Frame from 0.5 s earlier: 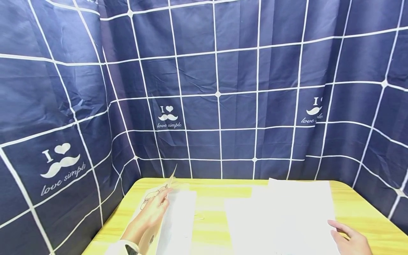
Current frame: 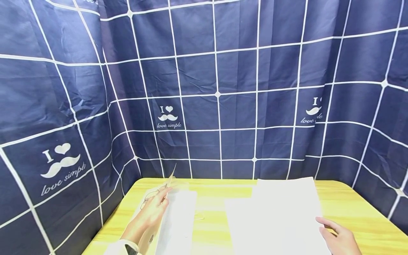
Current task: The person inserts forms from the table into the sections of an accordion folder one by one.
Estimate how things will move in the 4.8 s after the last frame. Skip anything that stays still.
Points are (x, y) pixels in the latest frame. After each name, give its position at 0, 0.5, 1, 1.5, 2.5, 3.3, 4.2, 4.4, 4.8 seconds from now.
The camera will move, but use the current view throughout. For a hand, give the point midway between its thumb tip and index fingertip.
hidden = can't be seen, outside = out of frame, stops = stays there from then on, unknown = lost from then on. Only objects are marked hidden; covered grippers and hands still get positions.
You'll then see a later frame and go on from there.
white paper form: (289, 217) (275, 215) (262, 215) (249, 215) (231, 215) (223, 216) (210, 218) (208, 218) (205, 218)
right hand: (326, 224) (310, 221) (294, 219) (284, 218) (264, 217) (257, 216) (246, 216) (244, 216) (242, 215)

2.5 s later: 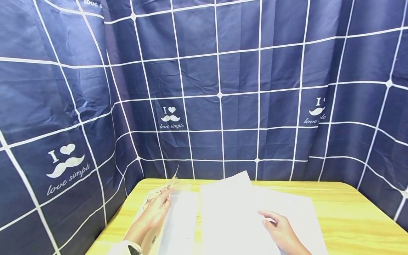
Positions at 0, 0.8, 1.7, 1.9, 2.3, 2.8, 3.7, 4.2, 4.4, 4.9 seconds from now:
white paper form: (233, 216) (225, 216) (213, 218) (211, 218) (207, 218) (205, 218) (202, 217) (199, 218) (198, 218) (196, 218)
right hand: (267, 218) (259, 217) (249, 217) (247, 217) (244, 216) (241, 215) (234, 215) (230, 217) (229, 217) (225, 218)

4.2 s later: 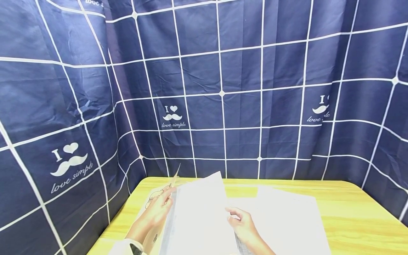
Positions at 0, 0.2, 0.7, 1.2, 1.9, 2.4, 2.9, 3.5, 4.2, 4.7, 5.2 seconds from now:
white paper form: (201, 216) (200, 216) (198, 216) (195, 217) (192, 218) (189, 218) (186, 218) (182, 218) (179, 218) stops
right hand: (232, 215) (232, 216) (227, 217) (222, 218) (215, 223) (211, 224) (205, 226) (196, 227) (189, 226) (186, 224) (184, 224)

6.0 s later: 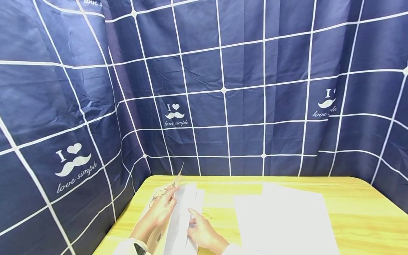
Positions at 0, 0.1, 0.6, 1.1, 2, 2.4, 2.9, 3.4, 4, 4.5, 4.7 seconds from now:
right hand: (192, 222) (194, 222) (209, 220) (227, 217) (271, 214) (294, 213) (316, 215) (331, 221) (333, 224) stops

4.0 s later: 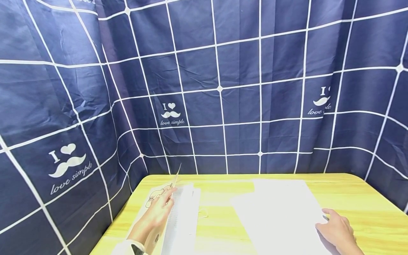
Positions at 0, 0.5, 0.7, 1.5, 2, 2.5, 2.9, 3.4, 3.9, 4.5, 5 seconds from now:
white paper form: (290, 212) (291, 212) (293, 212) (294, 210) (290, 204) (278, 205) (268, 207) (257, 211) (244, 213) (232, 214) (222, 214)
right hand: (329, 220) (329, 220) (328, 221) (330, 214) (327, 208) (315, 207) (305, 210) (293, 212) (282, 213) (268, 213) (258, 212)

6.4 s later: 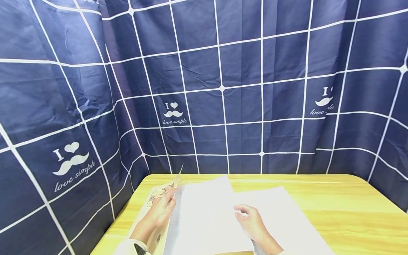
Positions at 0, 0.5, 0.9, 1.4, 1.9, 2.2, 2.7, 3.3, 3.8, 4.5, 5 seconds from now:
white paper form: (208, 215) (205, 218) (203, 218) (200, 217) (201, 217) (198, 218) (194, 218) (189, 218) stops
right hand: (241, 214) (234, 215) (232, 217) (228, 219) (228, 216) (224, 218) (216, 220) (208, 222) (203, 223) (197, 222) (199, 228)

